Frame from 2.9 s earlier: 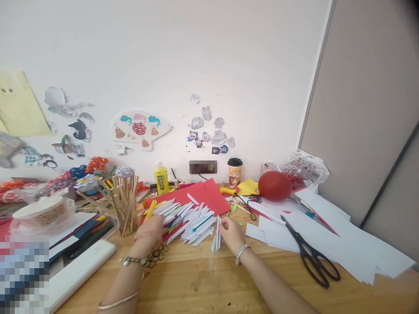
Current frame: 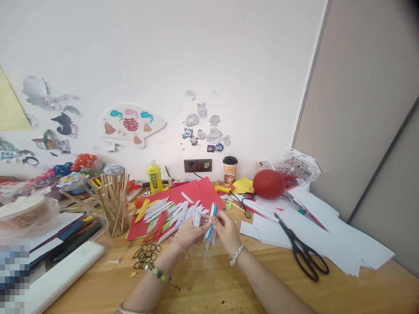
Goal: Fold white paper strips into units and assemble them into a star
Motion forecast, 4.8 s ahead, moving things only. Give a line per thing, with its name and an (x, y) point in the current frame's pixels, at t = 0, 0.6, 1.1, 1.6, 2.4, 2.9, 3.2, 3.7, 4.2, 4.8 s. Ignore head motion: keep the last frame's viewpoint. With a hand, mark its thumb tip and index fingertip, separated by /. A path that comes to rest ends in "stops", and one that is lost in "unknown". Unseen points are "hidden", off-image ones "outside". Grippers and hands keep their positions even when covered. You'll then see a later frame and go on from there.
bundle of folded white paper strips: (197, 219) (200, 223) (173, 212) (175, 212) (180, 212) (183, 214) (190, 217) (180, 214) stops
folded white and blue paper strip: (211, 222) (211, 232) hidden hidden hidden hidden hidden hidden hidden hidden
folded white paper strip: (213, 223) (209, 232) (210, 220) (206, 220) (205, 208) (201, 217) (202, 220) (198, 214) (198, 211) (200, 214)
folded white and blue paper strip: hidden hidden hidden hidden (187, 201) (188, 204) (192, 205) (195, 211) (196, 211) (200, 215)
left hand: (213, 222)/(211, 221) (214, 226)/(214, 233) (176, 216)/(172, 220) (176, 232)/(172, 230) (193, 207)/(195, 224) (198, 211)/(208, 211) (205, 215)/(212, 216) (194, 207)/(188, 199) unknown
right hand: (212, 215)/(216, 223) (216, 215)/(213, 217) (213, 214)/(209, 216) (209, 219)/(206, 222) (216, 211)/(215, 219) (207, 222)/(206, 232) (205, 227)/(202, 224) (206, 223)/(201, 227) (207, 220)/(203, 222) (209, 218)/(205, 217)

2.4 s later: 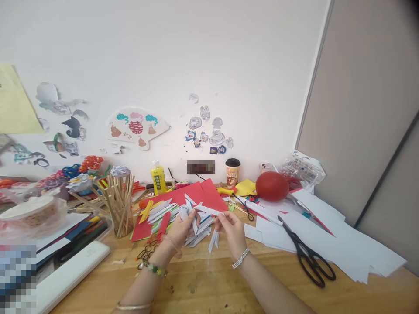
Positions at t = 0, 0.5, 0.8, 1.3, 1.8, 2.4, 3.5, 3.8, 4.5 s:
bundle of folded white paper strips: (184, 214) (187, 216) (193, 218) (183, 216) (182, 216) (181, 216) (182, 220) (182, 220) (176, 211)
folded white paper strip: (208, 210) (205, 219) (206, 222) (202, 216) (201, 213) (204, 216) (212, 214) (217, 211) (212, 214)
folded white and blue paper strip: (191, 202) (191, 205) (196, 207) (198, 213) (200, 213) (203, 217) hidden hidden hidden
left hand: (196, 209)/(198, 225) (201, 213)/(211, 213) (208, 216)/(216, 218) (197, 209)/(191, 201) unknown
right hand: (219, 213)/(218, 221) (210, 224)/(209, 234) (208, 229)/(205, 225) (209, 225)/(204, 228) (210, 222)/(206, 224) (212, 220)/(208, 219) (219, 216)/(213, 216) (224, 213)/(220, 213) (218, 217)/(214, 216)

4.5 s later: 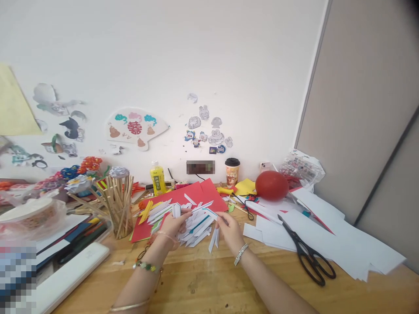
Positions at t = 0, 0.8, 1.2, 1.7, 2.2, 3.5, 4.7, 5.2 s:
bundle of folded white paper strips: (176, 211) (192, 218) (195, 216) (197, 219) (203, 222) (208, 227) (211, 227) (211, 234)
folded white paper strip: (212, 214) (218, 210) (227, 210) (221, 215) (217, 221) hidden hidden hidden
folded white and blue paper strip: (198, 208) (207, 217) (211, 224) (211, 227) (214, 229) hidden hidden hidden
left hand: (194, 211)/(191, 212) (208, 215)/(204, 218) (212, 218)/(205, 221) (212, 222)/(206, 225) (218, 222)/(215, 223) (217, 227)/(218, 231) (220, 231)/(217, 244) (212, 221)/(216, 221)
right hand: (218, 216)/(214, 215) (213, 217)/(214, 220) (231, 204)/(229, 213) (223, 210)/(223, 218) (217, 217)/(217, 218) (217, 226)/(211, 216) (216, 221)/(217, 225) (211, 226)/(217, 231)

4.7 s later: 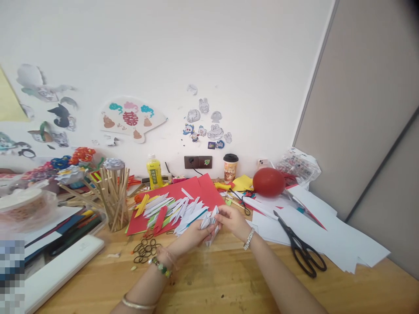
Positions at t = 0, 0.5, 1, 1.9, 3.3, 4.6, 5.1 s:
bundle of folded white paper strips: (209, 222) (209, 229) (208, 223) (205, 226) (210, 218) (212, 215) (213, 214)
left hand: (218, 226)/(214, 237) (209, 215)/(214, 215) (208, 213)/(208, 229) (206, 215)/(205, 234) (214, 214)/(209, 225) (214, 219)/(210, 227) unknown
right hand: (214, 216)/(215, 220) (209, 220)/(214, 226) (208, 219)/(208, 216) (207, 217)/(203, 208) (214, 211)/(211, 205) (217, 209)/(214, 199) (215, 216)/(211, 203)

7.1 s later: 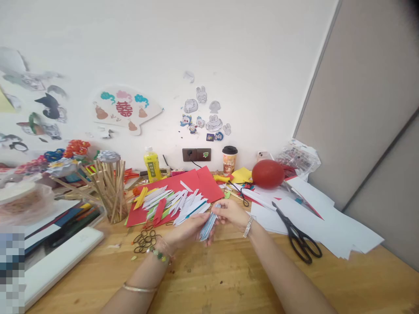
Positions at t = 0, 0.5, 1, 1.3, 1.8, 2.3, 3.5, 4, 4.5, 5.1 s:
bundle of folded white paper strips: (209, 225) (209, 225) (164, 203) hidden hidden hidden (194, 208) (210, 213) (209, 214) (214, 210)
dark rubber band: hidden hidden hidden hidden hidden hidden (210, 204) (211, 210) stops
left hand: (212, 214)/(221, 225) (213, 216)/(219, 227) (172, 203)/(169, 210) (169, 225)/(167, 219) (179, 217)/(176, 217) unknown
right hand: (212, 210)/(214, 214) (212, 212)/(212, 214) (209, 211)/(207, 205) (211, 212)/(207, 208) (205, 216)/(202, 214) (204, 218)/(201, 217) (207, 215)/(207, 195) (210, 219)/(208, 209) (215, 215)/(211, 213) (208, 220)/(204, 206)

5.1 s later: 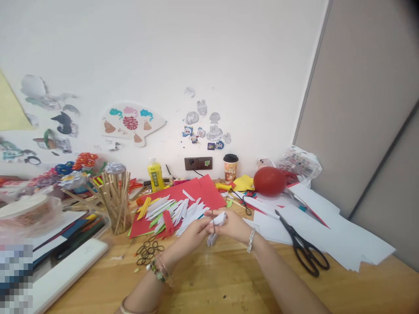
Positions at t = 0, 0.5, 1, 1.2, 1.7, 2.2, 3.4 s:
bundle of folded white paper strips: (217, 220) (217, 219) (219, 218) (219, 218) (208, 208) (216, 213) (211, 219)
dark rubber band: (213, 222) (213, 222) (214, 223) (214, 223) (208, 211) (215, 215) (211, 219)
left hand: (215, 225)/(216, 233) (215, 227)/(216, 232) (216, 224)/(213, 225) (216, 223)/(213, 220) (207, 212)/(207, 215) (217, 217)/(214, 221) (211, 225)/(210, 228)
right hand: (210, 230)/(207, 216) (209, 231)/(204, 219) (210, 230)/(208, 228) (210, 233)/(206, 227) (213, 217)/(208, 207) unknown

